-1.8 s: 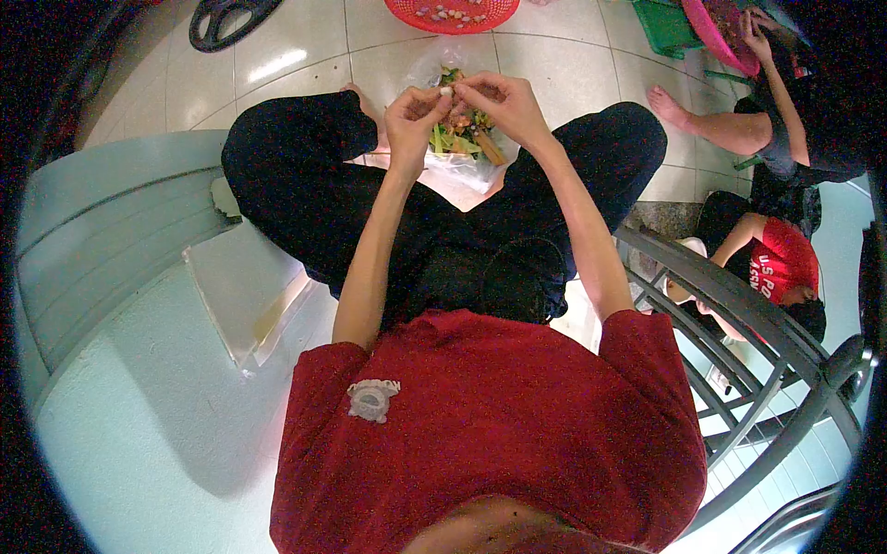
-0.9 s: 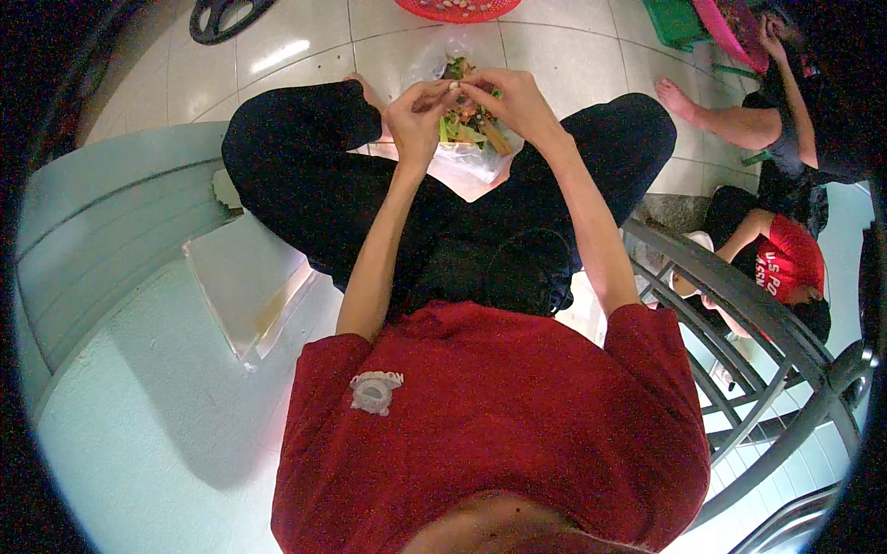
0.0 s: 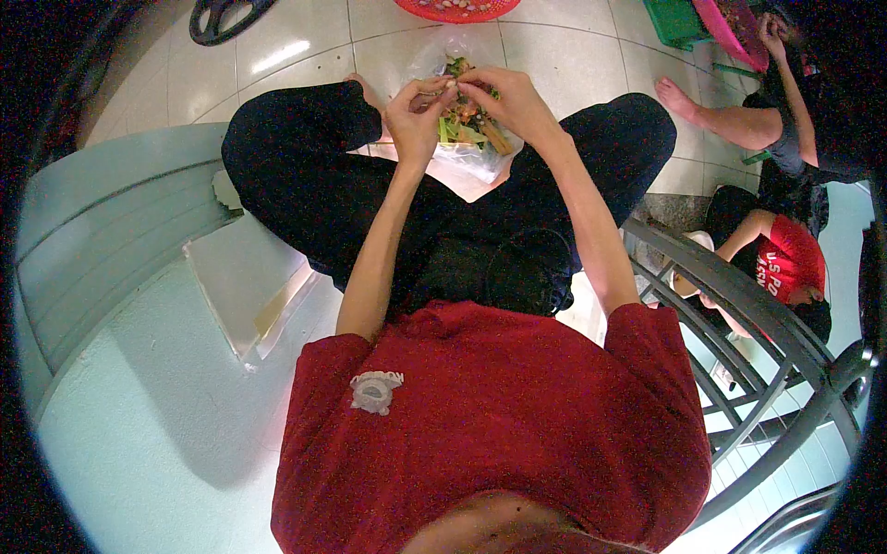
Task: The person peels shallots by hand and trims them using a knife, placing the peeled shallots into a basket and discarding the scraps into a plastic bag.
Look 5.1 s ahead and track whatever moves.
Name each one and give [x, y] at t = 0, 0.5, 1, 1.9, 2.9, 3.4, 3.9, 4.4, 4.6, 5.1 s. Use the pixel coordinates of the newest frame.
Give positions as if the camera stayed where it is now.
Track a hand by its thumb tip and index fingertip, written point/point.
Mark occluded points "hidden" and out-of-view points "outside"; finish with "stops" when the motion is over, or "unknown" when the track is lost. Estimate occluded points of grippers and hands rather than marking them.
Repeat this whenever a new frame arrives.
small pale shallot: [452, 84] [454, 84] [441, 75] [451, 77] [446, 71] [439, 71] [449, 72] [453, 82] stops
left hand: [454, 90]/[446, 84] [455, 89]/[448, 86] [444, 80]/[436, 73] [449, 81]/[453, 80] [440, 77]/[451, 73] [438, 75]/[443, 71] [449, 79]/[446, 70] stops

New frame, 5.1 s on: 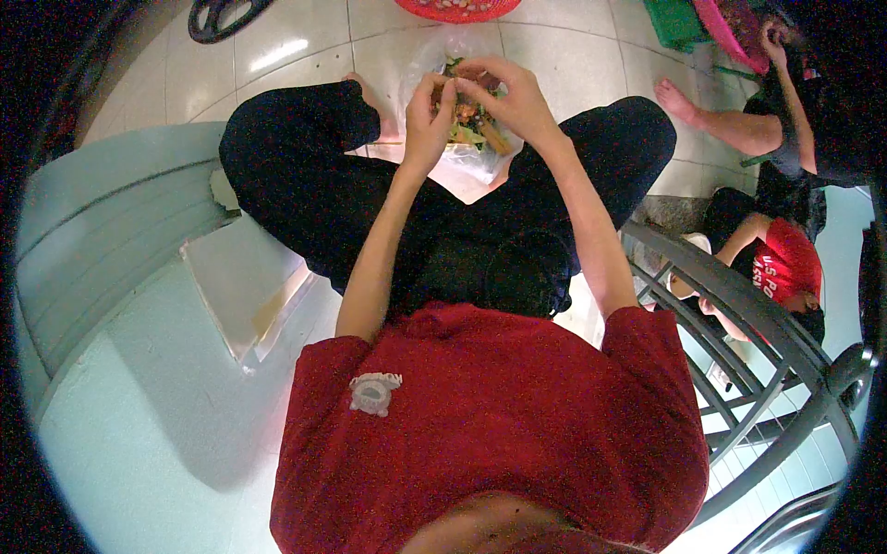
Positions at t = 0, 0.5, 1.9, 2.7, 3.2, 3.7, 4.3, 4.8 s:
small pale shallot: [452, 80] [455, 82] [429, 75] [365, 5] hidden hidden hidden hidden
left hand: [452, 84]/[456, 89] [452, 86]/[452, 87] [419, 68]/[423, 69] [371, 33]/[357, 11] [392, 74]/[386, 48] [393, 62]/[386, 44] [394, 48]/[393, 27] [395, 54]/[391, 31]
right hand: [465, 82]/[465, 70] [467, 84]/[470, 84] [471, 85]/[471, 75] [504, 68]/[513, 55] [506, 21]/[506, 12] [457, 132]/[449, 124] [455, 95]/[462, 83] [480, 137]/[490, 127]

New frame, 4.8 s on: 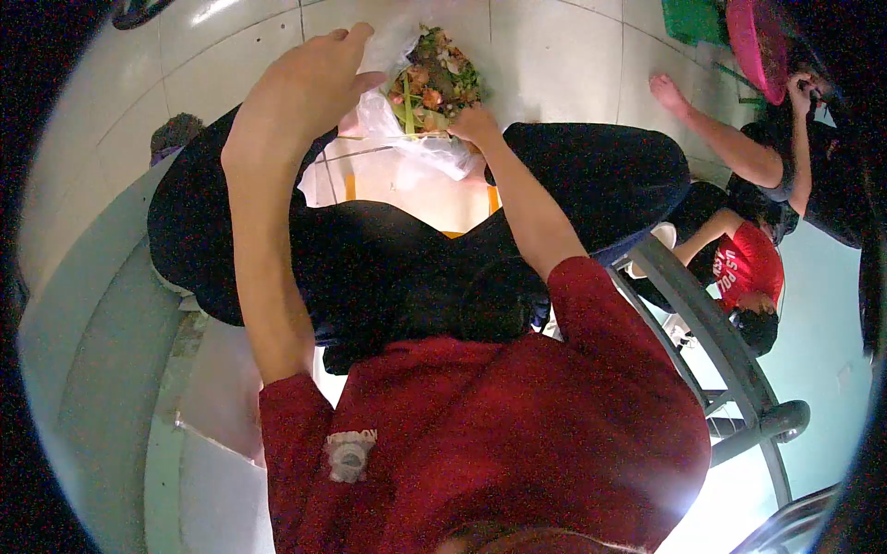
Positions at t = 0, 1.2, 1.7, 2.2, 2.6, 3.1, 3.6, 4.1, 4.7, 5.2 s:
small yellowish-brown shallot: hidden hidden hidden hidden [456, 24] [542, 85] [525, 86] [508, 86] [490, 86] [498, 61]
left hand: [373, 71]/[367, 31] [378, 67]/[372, 19] [390, 65]/[384, 19] [384, 49]/[372, 16] [398, 51]/[392, 7] [554, 94]/[559, 67] [514, 95]/[523, 66] [495, 88]/[496, 71] [479, 82]/[476, 68] [485, 58]/[473, 52]
right hand: [453, 123]/[465, 109] [473, 117]/[481, 107] [443, 62]/[438, 48] [433, 25]/[425, 20] [457, 18]/[456, 16] [540, 95]/[556, 40] [516, 102]/[552, 40] [500, 102]/[531, 43] [492, 99]/[507, 55] [497, 85]/[504, 53]

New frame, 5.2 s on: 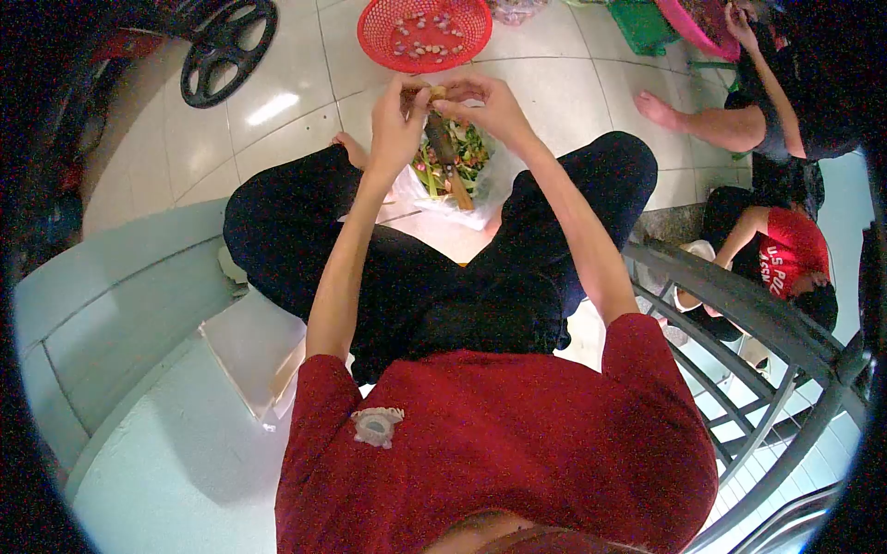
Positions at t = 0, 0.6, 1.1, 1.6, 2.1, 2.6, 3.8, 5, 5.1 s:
left hand: [427, 93]/[420, 92] [424, 86]/[421, 78] [419, 92]/[417, 85] [431, 103]/[429, 99] [422, 95]/[426, 92] [414, 87]/[424, 85] [447, 98]/[444, 84] [441, 99]/[442, 102] [446, 99]/[441, 98]
right hand: [438, 107]/[441, 87] [438, 97]/[445, 86] [450, 92]/[455, 83] [454, 99]/[450, 79] [440, 119]/[442, 105] [441, 111]/[437, 99] [455, 90]/[452, 86] stops

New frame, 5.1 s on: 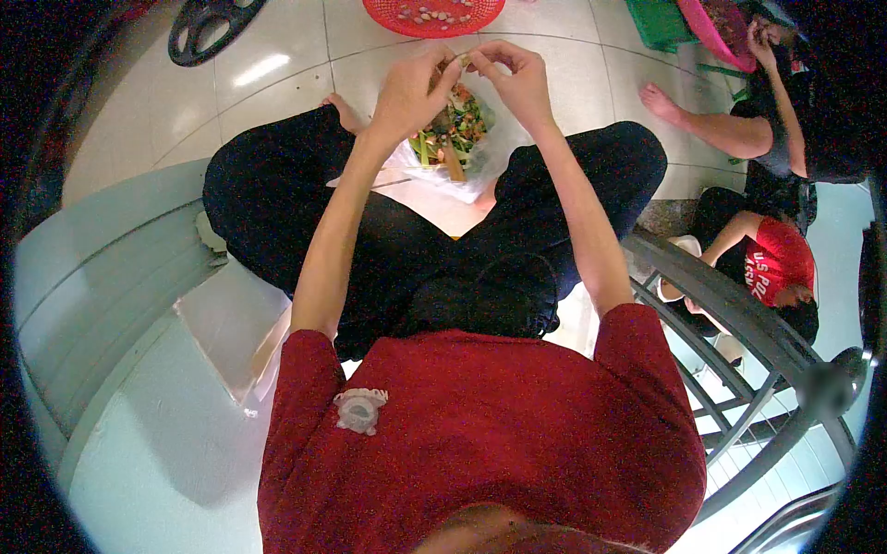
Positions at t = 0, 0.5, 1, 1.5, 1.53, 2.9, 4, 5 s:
small yellowish-brown shallot: [463, 60] [459, 60] [406, 37] [337, 15] [342, 16] [420, 42] hidden hidden
knife with wooden handle: [445, 132] [445, 132] [445, 132] [438, 109] [438, 107] [520, 140] [490, 121] [491, 110]
left hand: [461, 65]/[454, 64] [456, 74]/[450, 65] [362, 21]/[372, 21] [328, 16]/[343, 38] [332, 15]/[346, 38] [415, 44]/[425, 52] [417, 47]/[425, 56] [438, 58]/[440, 54]
right hand: [470, 59]/[471, 54] [469, 59]/[466, 53] [418, 128]/[432, 126] [443, 164]/[445, 144] [443, 165]/[446, 143] [518, 149]/[521, 148] [515, 147]/[509, 157] [514, 133]/[500, 148]

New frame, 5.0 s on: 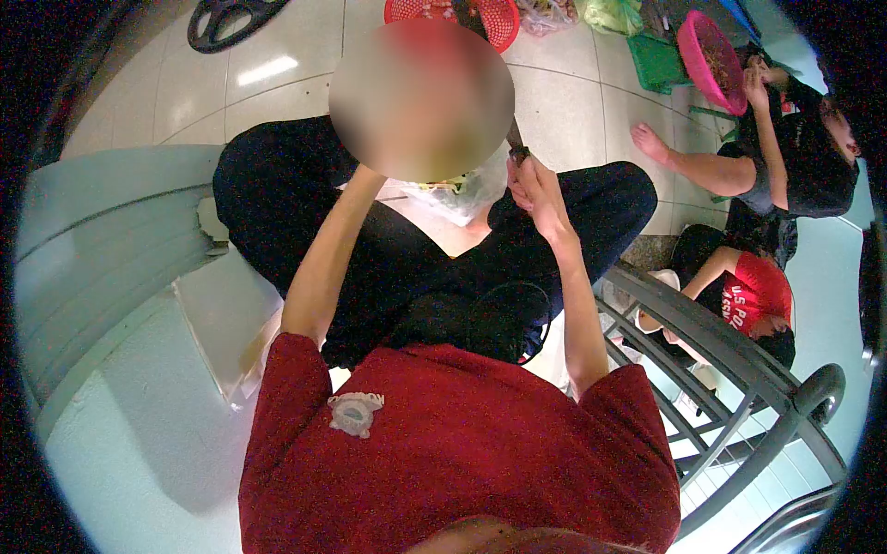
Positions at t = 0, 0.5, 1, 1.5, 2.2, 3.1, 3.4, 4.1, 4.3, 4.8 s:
small yellowish-brown shallot: hidden hidden [479, 98] [484, 97] [472, 83] [454, 56] [471, 82] [478, 81] [472, 77] [456, 63]
knife with wooden handle: [514, 136] [514, 137] [503, 100] [524, 97] [452, 151] [470, 155] stops
left hand: [464, 81]/[464, 78] [463, 82]/[456, 87] [473, 96]/[471, 96] [472, 97]/[479, 88] [457, 88]/[462, 83] [439, 68]/[447, 63] [459, 87]/[461, 74] [481, 95]/[476, 76] [476, 86]/[471, 72] [460, 70]/[453, 65]
right hand: [523, 160]/[506, 173] [523, 156]/[508, 176] [522, 161]/[509, 177] [531, 151]/[514, 171] [459, 175]/[475, 158] [485, 68]/[471, 69] [482, 78]/[481, 73] [485, 84]/[484, 80] [484, 79]/[481, 79] [471, 88]/[467, 82]

